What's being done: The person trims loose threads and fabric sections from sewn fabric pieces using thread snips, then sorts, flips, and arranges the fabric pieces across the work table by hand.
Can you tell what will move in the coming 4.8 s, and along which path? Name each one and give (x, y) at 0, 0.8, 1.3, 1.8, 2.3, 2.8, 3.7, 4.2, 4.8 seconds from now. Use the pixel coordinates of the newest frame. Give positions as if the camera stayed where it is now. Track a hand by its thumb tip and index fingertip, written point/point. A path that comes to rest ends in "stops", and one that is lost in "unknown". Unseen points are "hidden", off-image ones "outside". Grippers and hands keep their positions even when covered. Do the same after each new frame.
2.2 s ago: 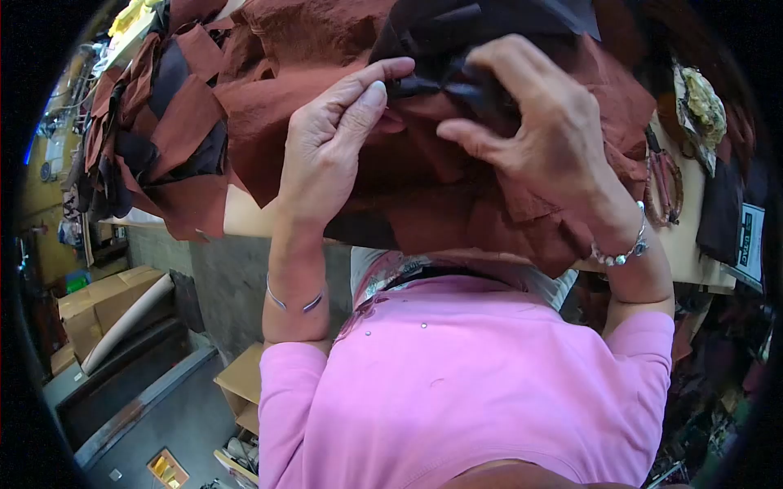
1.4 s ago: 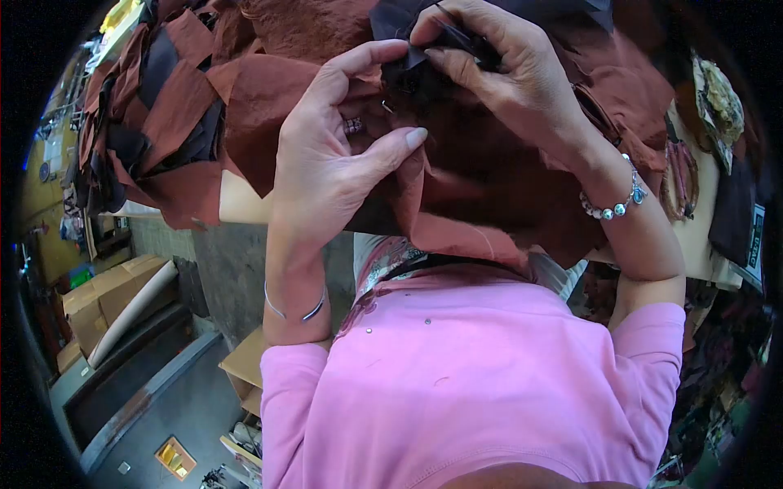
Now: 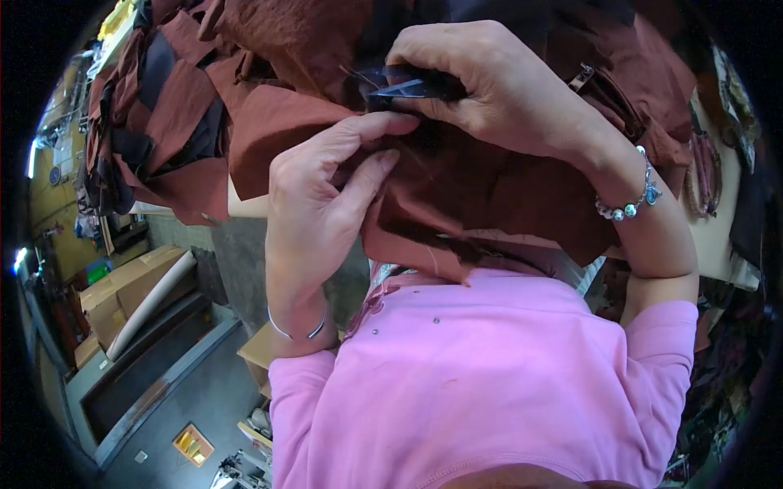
dark thread snips: (418, 88) (445, 149) (443, 153) (444, 150) (442, 151) (474, 132) (476, 83) (642, 170) (619, 138)
rust-brown sewn fabric piece with dark lining: (447, 153) (449, 122) (449, 121) (455, 124) (457, 126) (446, 139) (422, 33) (397, 95) outside
left hand: (393, 156)/(401, 121) (410, 166)/(402, 105) (422, 164)/(413, 101) (433, 165)/(423, 103) (437, 172)/(426, 105) (394, 162)/(409, 111) (308, 82)/(336, 20) (156, 167)/(141, 145) unknown
right hand: (400, 100)/(398, 69) (475, 172)/(455, 124) (477, 175)/(458, 128) (484, 171)/(471, 130) (486, 172)/(465, 129) (481, 156)/(475, 113) (489, 97)/(484, 36) (656, 158)/(627, 70) (647, 145)/(635, 84)

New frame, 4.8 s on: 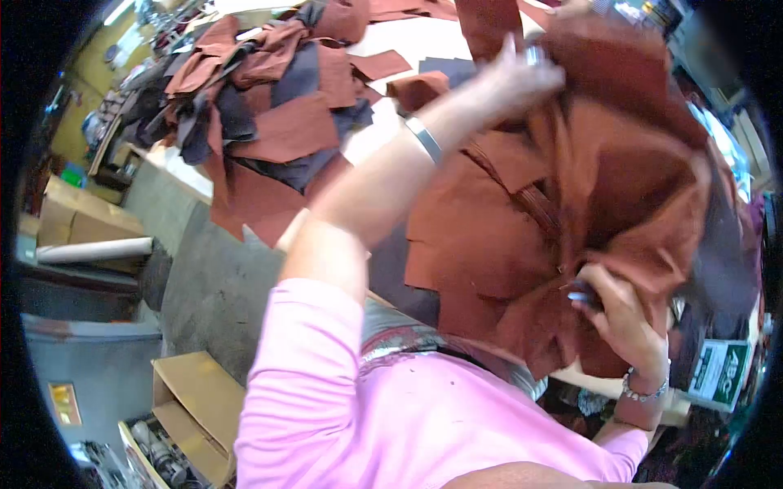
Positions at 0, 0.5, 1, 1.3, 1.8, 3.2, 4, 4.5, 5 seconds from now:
dark thread snips: (581, 293) (542, 163) (544, 163) (546, 161) (562, 150) (529, 115) (444, 215) (442, 196) (430, 227)
rust-brown sewn fabric piece with dark lining: (575, 196) (500, 175) (496, 161) (497, 163) (513, 198) (574, 203) stops
rust-brown sewn fabric piece with dark lining: (263, 79) (263, 79) (285, 50) (308, 25) (401, 61) (414, 192) (413, 199) (405, 214) (407, 215)
left hand: (536, 86)/(540, 76) (387, 47)/(395, 40) (337, 38)/(342, 29) outside (345, 2)/outside (289, 121)/(287, 93) (400, 179)/(405, 168) (387, 181)/(389, 165) (394, 178)/(405, 150)
right hand: (594, 297)/(596, 270) (532, 163)/(536, 145) (534, 165)/(539, 149) (537, 163)/(541, 148) (549, 152)/(544, 150) (502, 124)/(503, 126) (451, 215)/(447, 191) (443, 197)/(452, 180) (433, 220)/(432, 198)

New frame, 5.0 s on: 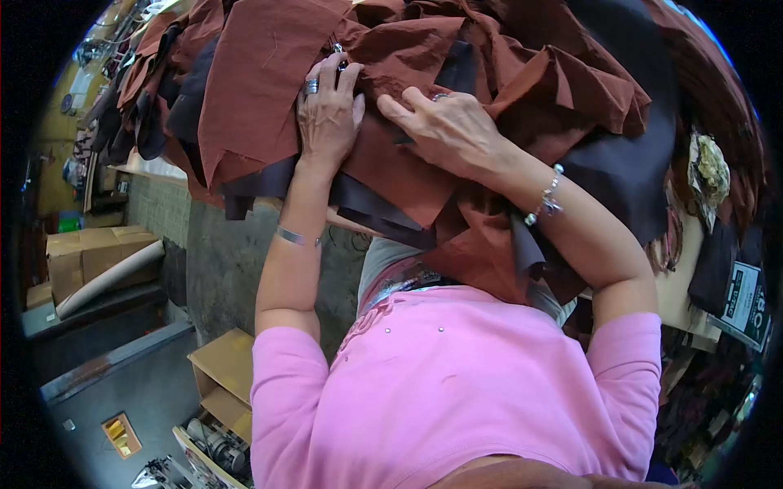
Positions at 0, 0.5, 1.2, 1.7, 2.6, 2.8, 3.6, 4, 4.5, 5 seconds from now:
dark thread snips: (405, 138) (520, 5) (528, 92) (461, 57) (465, 148) (455, 163) (452, 163) (446, 167) (462, 135) (479, 102)
rust-brown sewn fabric piece with dark lining: (367, 128) (396, 133) (406, 158) (407, 161) (403, 162) (406, 162) (413, 164) (413, 166) (415, 165) (433, 159)
left hand: (358, 97)/(359, 63) (348, 115)/(356, 68) (372, 167)/(394, 149) (403, 160)/(414, 154) (421, 178)/(434, 116) (423, 175)/(436, 112) (430, 187)/(445, 117) (432, 185)/(446, 116) (433, 186)/(451, 120) (447, 178)/(419, 120)
right hand: (408, 130)/(399, 105) (457, 23)/(445, 29) (489, 117)/(487, 101) (459, 64)/(456, 49) (472, 166)/(463, 128) (476, 183)/(461, 149) (470, 179)/(464, 156) (480, 180)/(459, 148) (470, 182)/(463, 154) (474, 128)/(450, 85)

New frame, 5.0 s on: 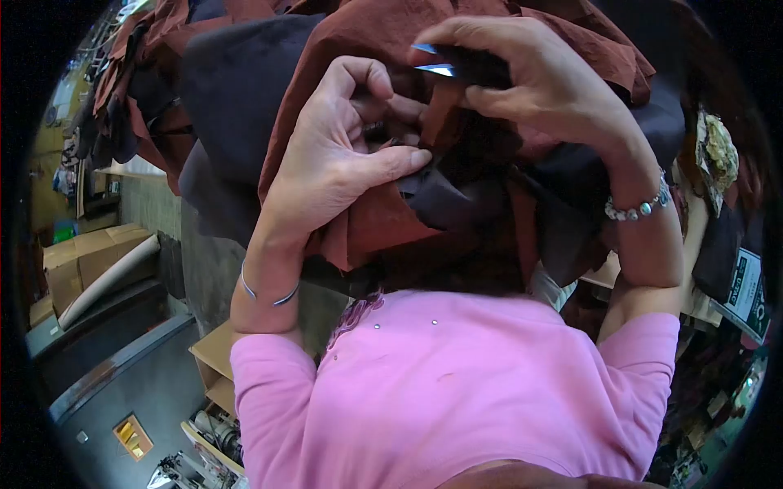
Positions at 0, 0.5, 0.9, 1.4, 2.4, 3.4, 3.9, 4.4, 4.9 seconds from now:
dark thread snips: (462, 65) (417, 52) (645, 29) (551, 45) (455, 123) (455, 109) (463, 96) (471, 140) (457, 150)
rust-brown sewn fabric piece with dark lining: (410, 134) (386, 117) (307, 40) (373, 94) (377, 125) (392, 143) (404, 141) (411, 141) (414, 146)
left hand: (427, 155)/(389, 90) (403, 193)/(417, 173) unknown
right hand: (458, 96)/(426, 48) (388, 92)/(412, 83) unknown

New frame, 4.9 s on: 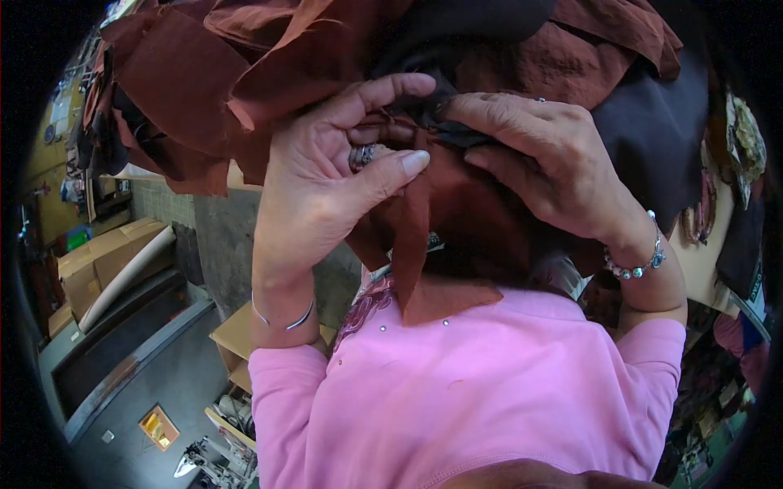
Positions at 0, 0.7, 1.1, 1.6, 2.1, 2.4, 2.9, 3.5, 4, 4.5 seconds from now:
dark thread snips: (459, 130) (453, 138) (449, 144) (446, 148) (455, 124) (483, 136) (511, 99) (499, 121) hidden hidden
rust-brown sewn fabric piece with dark lining: (404, 128) (407, 129) (408, 132) (409, 135) (408, 132) (376, 104) (371, 52) (333, 77) (274, 79) (307, 102)
left hand: (423, 161)/(420, 78) (437, 165)/(430, 82) (435, 167)/(433, 89) (433, 172)/(435, 97) (432, 160)/(428, 90) (333, 131)/(338, 63) (491, 198)/(510, 186) (210, 106)/(217, 80) (182, 143)/(168, 136) (216, 116)/(211, 111)
right hand: (475, 157)/(452, 110) (483, 156)/(463, 113) (479, 153)/(463, 114) (483, 158)/(465, 118) (459, 146)/(456, 115) (475, 164)/(467, 112) (482, 131)/(487, 51) (498, 133)/(470, 79) unknown

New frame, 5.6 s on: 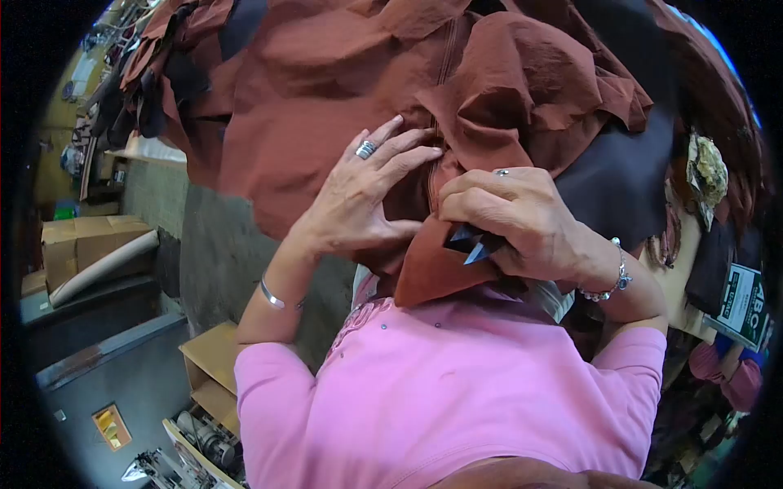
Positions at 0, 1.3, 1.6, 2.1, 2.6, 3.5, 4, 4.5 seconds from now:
dark thread snips: (471, 242) (534, 111) (515, 110) (485, 108) (494, 235) (487, 211) (482, 176) (475, 176)
rust-brown sewn fabric piece with dark lining: (410, 116) (432, 131) (444, 146) (443, 147) (445, 155) (436, 167) (438, 170) (442, 171)
left hand: (415, 216)/(433, 153) (410, 180)/(435, 173) (409, 186)/(433, 182) (442, 180)/(430, 168) (446, 176)/(458, 149) (449, 185)/(466, 150) (450, 194)/(466, 149) (457, 196)/(470, 146)
right hand: (474, 243)/(452, 214) (496, 134)/(488, 85) (530, 64)/(529, 35) (478, 127)/(460, 94) (491, 227)/(484, 202) (488, 220)/(473, 173) (494, 195)/(484, 159) (492, 192)/(487, 169)

